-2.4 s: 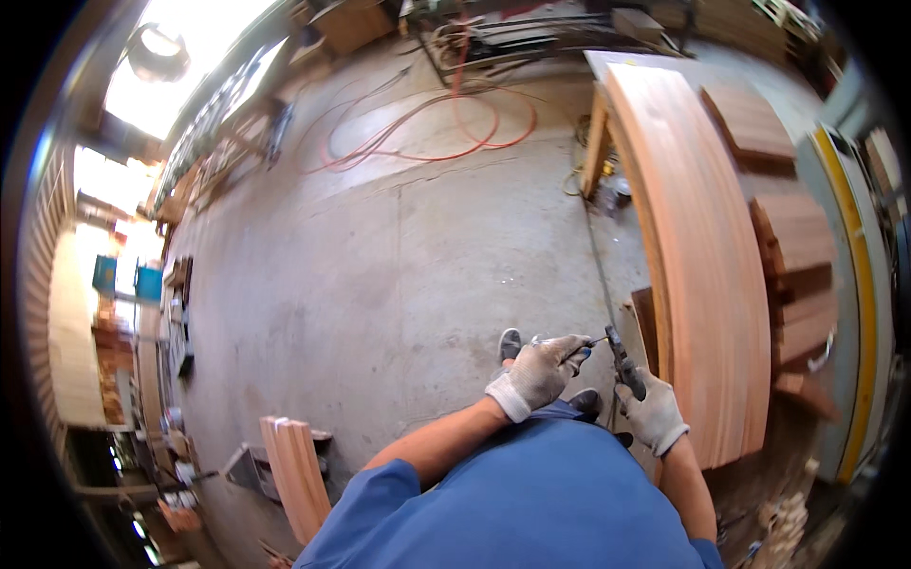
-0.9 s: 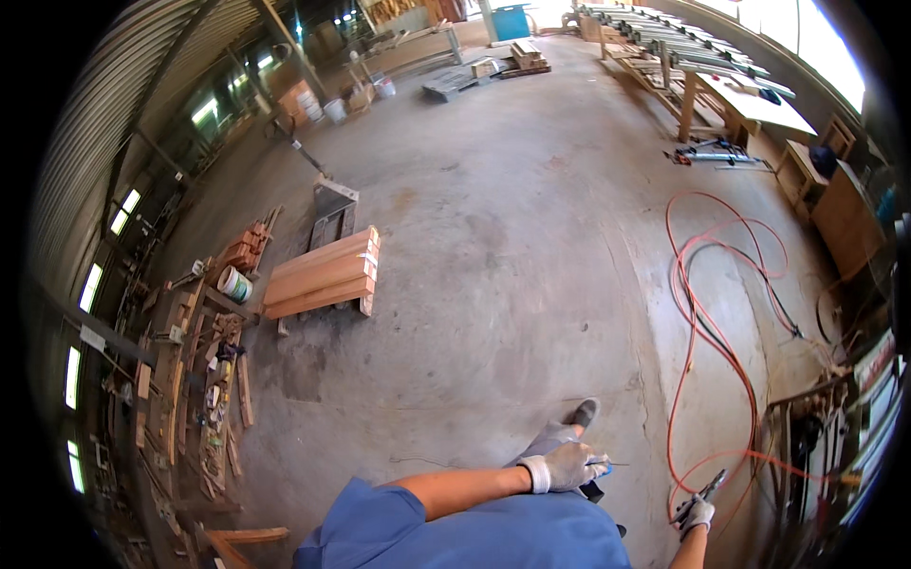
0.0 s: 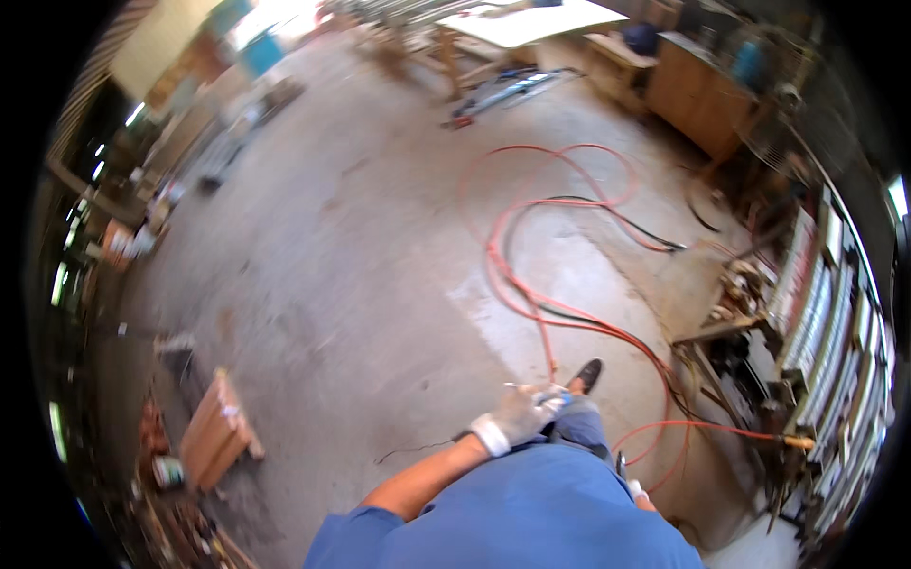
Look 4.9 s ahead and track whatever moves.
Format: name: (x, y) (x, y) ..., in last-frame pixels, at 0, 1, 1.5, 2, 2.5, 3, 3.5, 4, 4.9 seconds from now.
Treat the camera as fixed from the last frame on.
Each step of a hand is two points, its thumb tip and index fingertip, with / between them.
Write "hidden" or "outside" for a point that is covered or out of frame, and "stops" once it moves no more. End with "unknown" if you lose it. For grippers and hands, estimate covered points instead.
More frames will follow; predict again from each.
metal pliers with dark handles: (621, 465) (683, 289) (693, 206) (685, 99) (687, 72) (720, 71) (723, 69) stops
thin metal wire: (521, 387) (630, 149) (628, 101) (644, 71) (654, 51) (661, 37) (676, 42) (673, 44) (667, 29)
left hand: (558, 401)/(561, 392) (642, 151)/(643, 155) (637, 103)/(639, 107) (666, 68)/(668, 73) (662, 48)/(664, 52) (660, 37)/(663, 41) (677, 41)/(678, 45) stops
right hand: (611, 488)/(614, 490) (671, 343)/(675, 358) (685, 231)/(687, 245) (673, 118)/(676, 127) (676, 86)/(675, 90) (713, 85)/(718, 95) (718, 83)/(728, 90) (736, 101)/(737, 106) (735, 75)/(735, 77)

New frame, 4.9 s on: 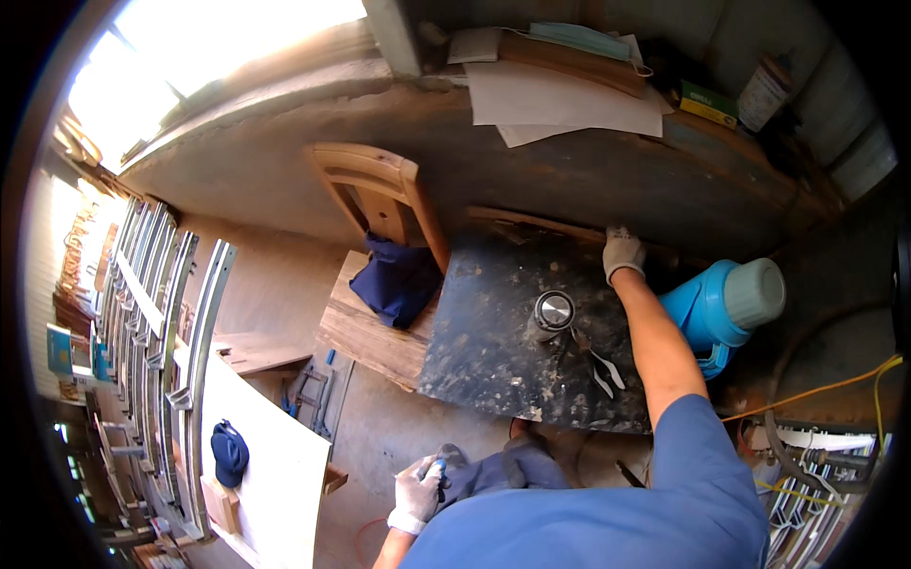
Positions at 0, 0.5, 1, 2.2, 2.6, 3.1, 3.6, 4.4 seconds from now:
metal pliers with dark handles: (598, 364) (598, 364) (598, 364) (595, 355) (558, 413) (393, 455) (382, 454) (342, 485)
thin metal wire: (393, 444) (369, 439) (344, 454) (387, 441) (373, 442) (361, 448) (363, 449) (347, 447)
metal ladle: hidden (353, 349) (402, 405) (480, 354) stops
left hand: (437, 462)/(444, 455) (369, 453)/(375, 436) (345, 466)/(352, 449) (388, 459)/(395, 441) (375, 456)/(381, 437) (366, 455)/(362, 430) (369, 455)/(363, 431) (352, 450)/(351, 442)
right hand: (614, 238)/(613, 232) (433, 298)/(418, 247) (451, 363)/(442, 358) (599, 382)/(619, 358) (595, 403)/(567, 400) (433, 468)/(429, 439) (427, 462)/(422, 434) (398, 495)/(394, 499)

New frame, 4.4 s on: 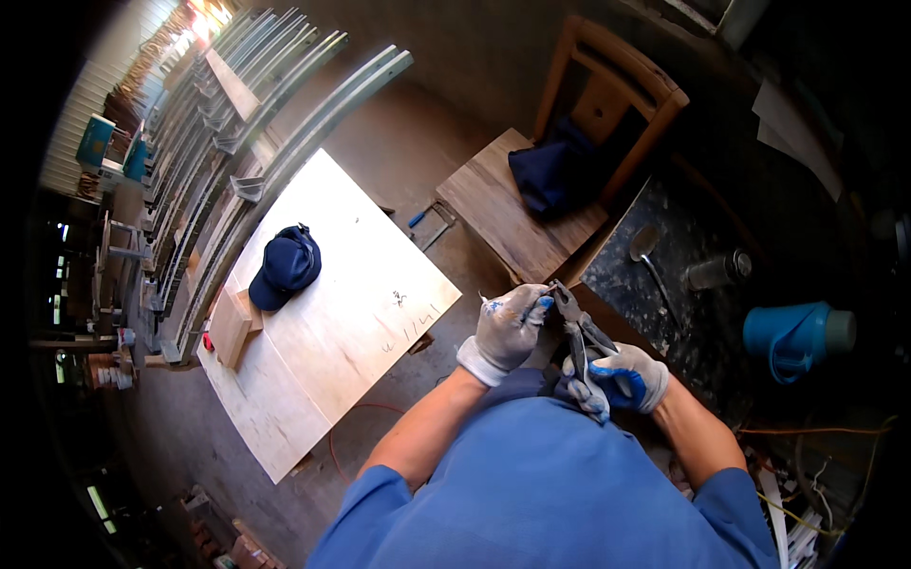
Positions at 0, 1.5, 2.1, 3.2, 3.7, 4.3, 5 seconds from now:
metal pliers with dark handles: (581, 329) (606, 319) (608, 307) (588, 318) (587, 306) (586, 296) (604, 309)
thin metal wire: (542, 294) hidden (545, 281) (556, 285) (546, 279) (542, 268) (551, 285)
left hand: (547, 300)/(552, 290) (541, 280)/(550, 261) (548, 292)/(555, 275) (553, 290)/(557, 263) (547, 289)/(551, 271) (543, 279)/(548, 265) (550, 296)/(557, 282)
right hand: (600, 364)/(571, 372) (589, 362)/(585, 353) (609, 339)/(615, 304) (572, 343)/(570, 353) (573, 337)/(577, 340) (563, 321)/(573, 309) (589, 338)/(593, 325)

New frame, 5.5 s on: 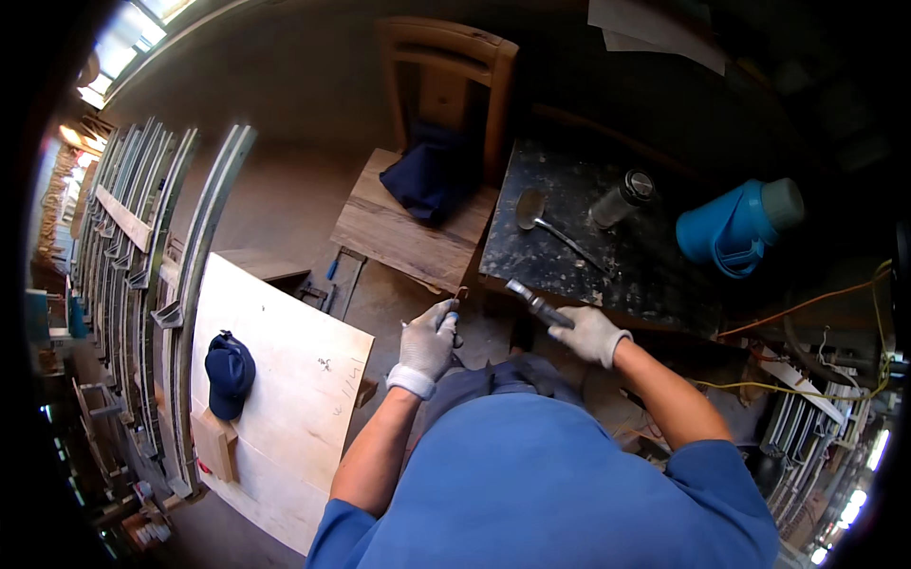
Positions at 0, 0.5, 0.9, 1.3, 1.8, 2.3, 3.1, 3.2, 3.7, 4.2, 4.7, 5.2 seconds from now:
metal pliers with dark handles: (541, 307) (578, 245) (555, 258) (533, 257) (527, 249) (529, 245) (526, 243) (528, 242) (531, 261) (544, 284) (544, 340) (540, 338)
thin metal wire: (455, 302) (482, 317) (490, 319) (503, 333) (516, 322) (492, 310) (486, 316) (485, 318) (493, 331) (488, 341) stops
metal ladle: (558, 235) (558, 235) (539, 246) (514, 251) (507, 249) (512, 243) (516, 244) (517, 243) (522, 261) stops
left hand: (456, 318)/(458, 304) (480, 331)/(483, 318) (486, 334)/(489, 318) (502, 340)/(506, 318) (502, 352)/(505, 325) (490, 317)/(491, 307) (485, 313)/(492, 314) (484, 317)/(492, 319) (492, 331)/(499, 322) stops
right hand: (553, 329)/(555, 317) (596, 265)/(597, 251) (551, 288)/(555, 287) (515, 284)/(517, 287) (514, 277)/(511, 281) (514, 271)/(508, 273) (496, 267)/(503, 271) (495, 268)/(504, 273) (506, 286)/(514, 291) (533, 304)/(535, 309) (552, 366)/(555, 362) (549, 366)/(553, 363)

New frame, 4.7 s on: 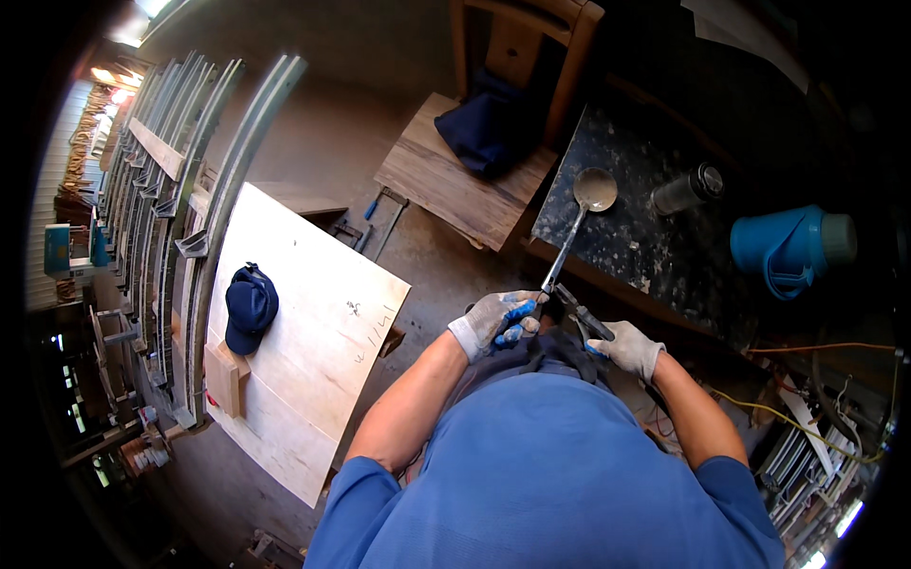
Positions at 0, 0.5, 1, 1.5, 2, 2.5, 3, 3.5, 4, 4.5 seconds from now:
metal pliers with dark handles: (584, 317) (580, 314) (575, 315) (576, 316) (569, 307) (569, 308) (559, 314) (560, 321) (559, 318) (560, 313)
thin metal wire: (524, 312) (523, 312) (520, 316) (509, 314) (519, 311) (505, 311) (495, 307) (488, 316) stops
metal ladle: (574, 232) (574, 230) (576, 229) (575, 230) (606, 228) (581, 236) stops
left hand: (532, 299)/(546, 298) (536, 299)/(547, 297) (541, 296)/(552, 290) (531, 299)/(547, 286) (535, 293)/(546, 278) (527, 284)/(538, 273) (519, 291)/(529, 282) stops
right hand: (588, 347)/(590, 343) (585, 345)/(589, 343) (568, 350)/(561, 345) (575, 349)/(567, 341) (568, 323)/(574, 320) (568, 338)/(572, 335) (557, 342)/(557, 337) (560, 347)/(560, 333) (557, 345)/(563, 343) (558, 343)/(564, 341)

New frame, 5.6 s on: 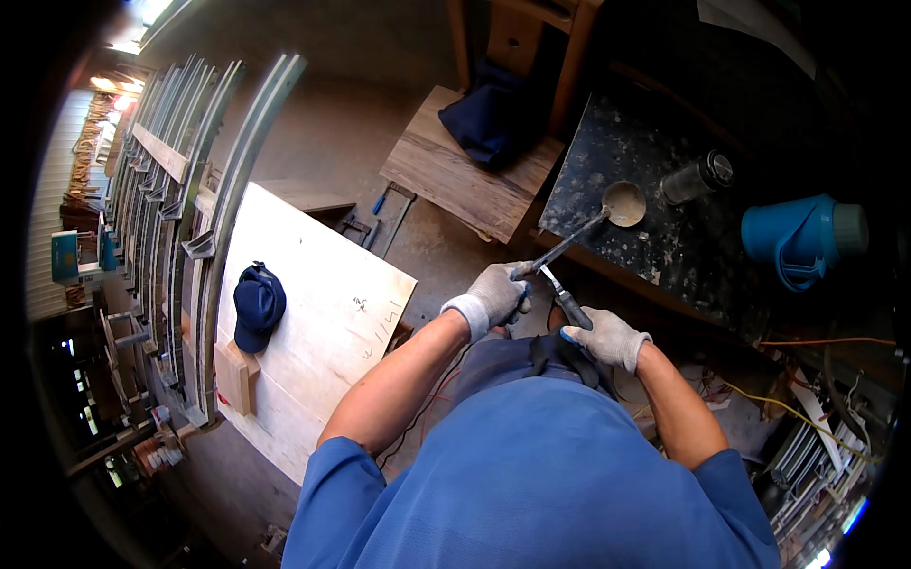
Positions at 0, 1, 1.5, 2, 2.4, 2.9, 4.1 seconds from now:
thin metal wire: (512, 302) (520, 285) (526, 277) (530, 283) (524, 284) (523, 285) (517, 289)
metal ladle: (585, 229) (585, 228) (584, 228) (585, 233) (581, 234) (578, 244) (574, 245)
left hand: (526, 286)/(536, 268) (527, 289)/(538, 270) (533, 282)/(537, 267) (531, 292)/(540, 278) (531, 294)/(536, 281) (531, 294)/(536, 271) (524, 304)/(528, 287)
right hand: (565, 332)/(575, 329) (564, 333)/(574, 333) (560, 327)/(574, 329) (578, 336)/(591, 334) (578, 333)/(593, 329) (570, 343)/(584, 338) (570, 348)/(571, 351)

